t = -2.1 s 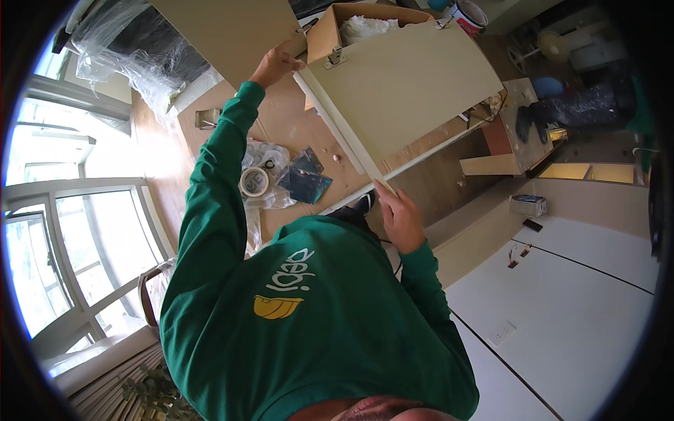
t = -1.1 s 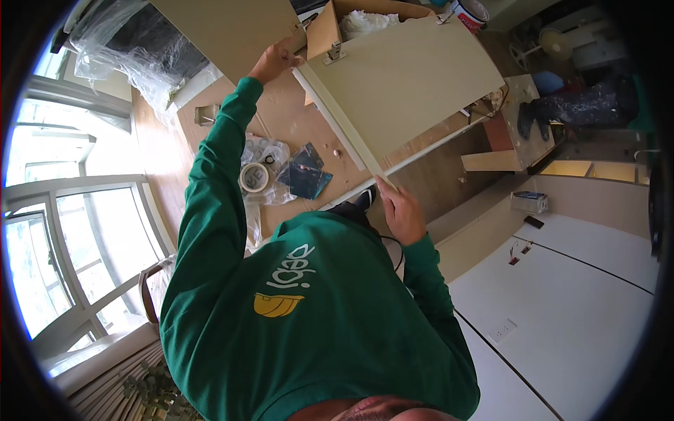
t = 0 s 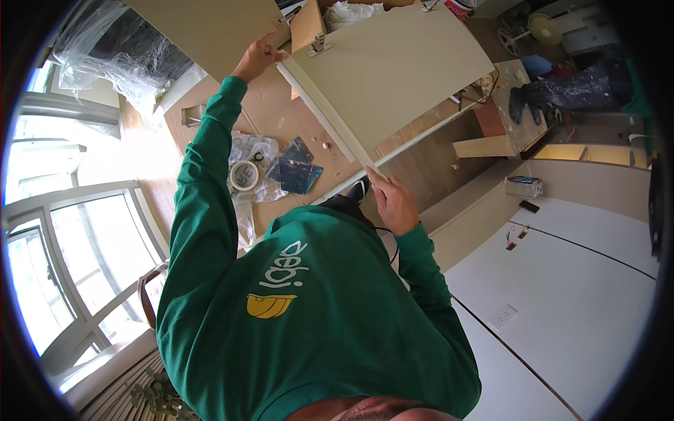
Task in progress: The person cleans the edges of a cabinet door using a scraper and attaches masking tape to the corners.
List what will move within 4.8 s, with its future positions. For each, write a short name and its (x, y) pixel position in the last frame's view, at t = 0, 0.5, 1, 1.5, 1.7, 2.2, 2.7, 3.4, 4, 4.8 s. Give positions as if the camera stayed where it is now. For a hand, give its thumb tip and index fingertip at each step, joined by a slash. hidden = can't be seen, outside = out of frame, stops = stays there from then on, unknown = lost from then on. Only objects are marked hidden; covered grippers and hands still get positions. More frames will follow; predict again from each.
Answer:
masking tape roll: hidden hidden (374, 181) (366, 180) (367, 184) (379, 159) (389, 139) stops
wide blue steel scraper: (298, 177) (298, 177) (298, 177) (298, 177) (298, 177) (298, 177) (298, 177) (290, 191) (279, 206) (269, 206)
dark stained steel scraper: (296, 155) (296, 155) (296, 155) (296, 155) (296, 155) (296, 155) (296, 155) (295, 157) (294, 161) (294, 178)
left hand: (286, 55)/(278, 35) (278, 52)/(266, 32) (323, 134)/(322, 88) (358, 161)/(358, 131) (370, 159)/(365, 130) (360, 152)/(361, 126) (298, 182)/(278, 196) (296, 186)/(283, 188) (284, 205)/(274, 201) (263, 201)/(255, 199)
right hand: (376, 187)/(369, 167) (373, 185)/(366, 166) (377, 179)/(381, 165) (362, 165)/(368, 162) (366, 166)/(369, 166) (378, 174)/(379, 165) (371, 153)/(369, 134) (310, 157)/(312, 148) (297, 168)/(308, 152) (302, 175)/(304, 169)

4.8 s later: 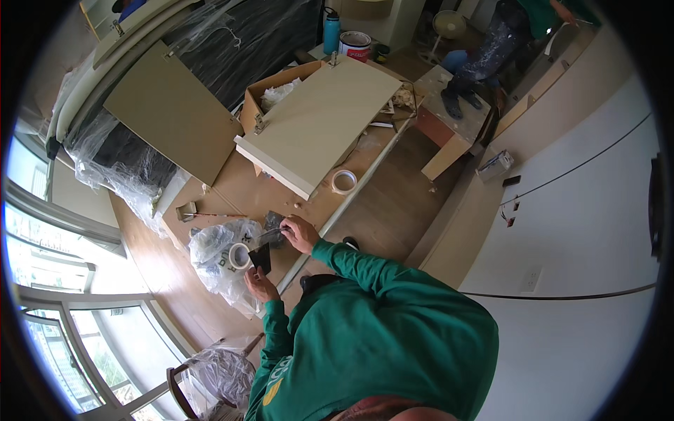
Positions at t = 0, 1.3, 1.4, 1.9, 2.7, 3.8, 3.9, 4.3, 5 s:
wide blue steel scraper: (260, 258) (291, 183) (275, 188) (201, 222) (243, 223) (263, 218) (273, 209) (277, 206) (277, 236)
dark stained steel scraper: (274, 232) (287, 213) (279, 215) (236, 219) (257, 187) (314, 145) (298, 150) (282, 154) (287, 167)
left hand: (262, 269)/(254, 269) (294, 247)/(291, 243) (290, 243)/(289, 240) (251, 245)/(241, 243) (248, 229)/(254, 213) (256, 232)/(256, 222) (262, 224)/(265, 213) (265, 210)/(270, 200) (283, 243)/(284, 227)
right hand: (283, 233)/(283, 227) (301, 231)/(300, 231) (297, 230)/(296, 227) (259, 220)/(257, 218) (310, 174)/(307, 165) (330, 141)/(313, 129) (325, 146)/(305, 145) (314, 155)/(298, 168) (312, 161)/(302, 175)

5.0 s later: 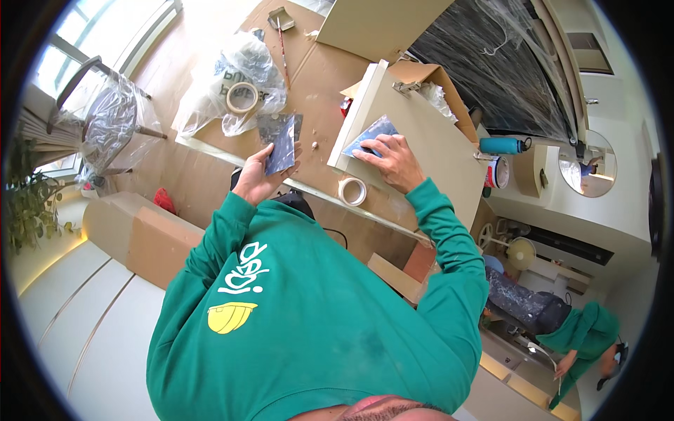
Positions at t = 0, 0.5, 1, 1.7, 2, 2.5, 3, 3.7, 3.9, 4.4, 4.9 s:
wide blue steel scraper: (281, 148) (271, 144) (293, 147) (267, 145) (260, 143) (256, 138) (271, 142) (276, 124) (251, 138) (283, 164) (308, 139)
dark stained steel scraper: (372, 138) (368, 137) (365, 145) (370, 129) (374, 125) (375, 118) (380, 122) (375, 117) (368, 124) stops
left hand: (271, 144)/(290, 140) (263, 141)/(282, 138) (284, 142)/(304, 144) (262, 141)/(283, 139) (254, 139)/(274, 136) (249, 137)/(261, 134) (256, 136)/(269, 136) (262, 116)/(274, 114) (239, 134)/(249, 132) (289, 146)/(292, 157) (310, 139)/(308, 152)
right hand: (377, 159)/(358, 151) (372, 162)/(354, 156) (365, 170)/(350, 164) (377, 151)/(356, 145) (382, 144)/(361, 139) (383, 136)/(363, 131) (385, 138)/(368, 130) (389, 131)/(375, 117) (384, 135)/(370, 122) (382, 133)/(369, 120) (377, 136)/(365, 121)

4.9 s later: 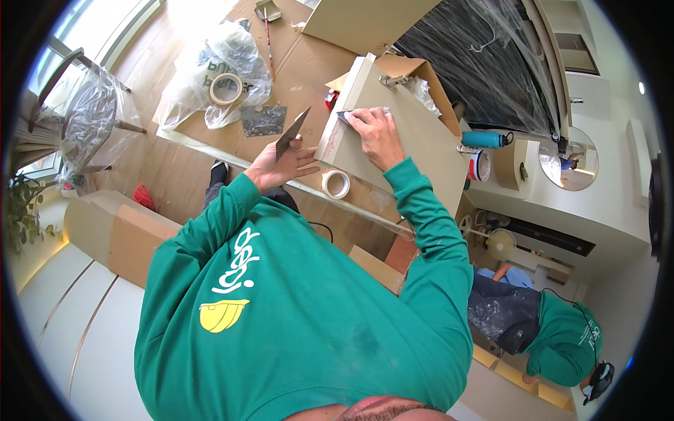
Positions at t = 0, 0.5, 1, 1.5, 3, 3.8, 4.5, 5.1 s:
wide blue steel scraper: (292, 134) (294, 135) (294, 135) (294, 136) (305, 132) (249, 121) (237, 130) (231, 131)
dark stained steel scraper: (352, 116) (348, 147) (361, 128) (361, 123) (356, 119) (349, 148) (351, 152) (363, 127)
left hand: (294, 133)/(292, 146) (294, 133)/(297, 143) (295, 134)/(293, 147) (295, 134)/(294, 147) (290, 114)/(303, 112) (232, 113)/(241, 108) (217, 124)/(228, 117) (212, 126)/(222, 120)
right hand: (362, 131)/(350, 115) (351, 166)/(335, 151) (365, 148)/(347, 134) (364, 140)/(349, 128) (361, 150)/(340, 134) (351, 171)/(334, 161) (350, 176)/(333, 165) (366, 148)/(351, 135)

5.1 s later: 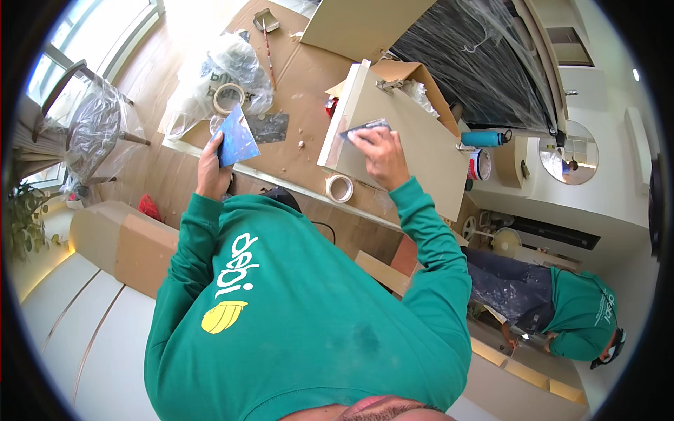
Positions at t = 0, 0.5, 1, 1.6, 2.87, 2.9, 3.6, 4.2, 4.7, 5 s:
wide blue steel scraper: (237, 138) (238, 140) (255, 138) (320, 152) (301, 116) (305, 115) (309, 116) stops
dark stained steel scraper: (364, 129) (344, 145) (338, 168) (395, 133) (358, 102) (358, 104) (353, 108) (356, 99) (354, 107) (355, 94)
left hand: (218, 134)/(227, 128) (218, 136)/(228, 130) (238, 130)/(249, 126) (316, 136)/(313, 130) (300, 110)/(300, 123) (304, 111)/(304, 123) (310, 111)/(309, 121) stops
right hand: (368, 150)/(353, 138) (361, 153)/(348, 144) (359, 180)/(342, 168) (393, 158)/(378, 143) (373, 114)/(362, 103) (372, 115)/(361, 104) (368, 122)/(356, 108) (371, 115)/(359, 101) (369, 120)/(356, 105) (369, 107)/(359, 94)

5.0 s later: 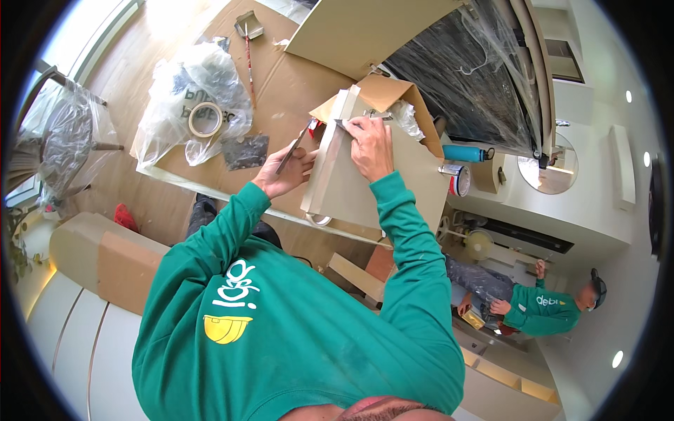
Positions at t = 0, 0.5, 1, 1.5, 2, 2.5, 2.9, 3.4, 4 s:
wide blue steel scraper: (294, 148) (294, 147) (289, 150) (299, 134) (316, 144) (283, 114) (309, 103) stops
dark stained steel scraper: (343, 124) (338, 141) (344, 167) (362, 127) (394, 126) (370, 122) (354, 113) (344, 129) (337, 140)
left hand: (294, 144)/(294, 154) (294, 142)/(293, 154) (292, 141)/(292, 155) (287, 120)/(302, 120) (308, 129)/(310, 125) (270, 106)/(285, 109) (304, 96)/(324, 105) (308, 96)/(316, 112) (305, 97)/(318, 112)
right hand: (357, 140)/(347, 124) (354, 159)/(341, 143) (344, 187)/(332, 171) (368, 161)/(355, 138) (386, 157)/(376, 138) (377, 138)/(367, 124) (361, 126)/(354, 112) (357, 142)/(349, 128) (350, 159)/(340, 143)

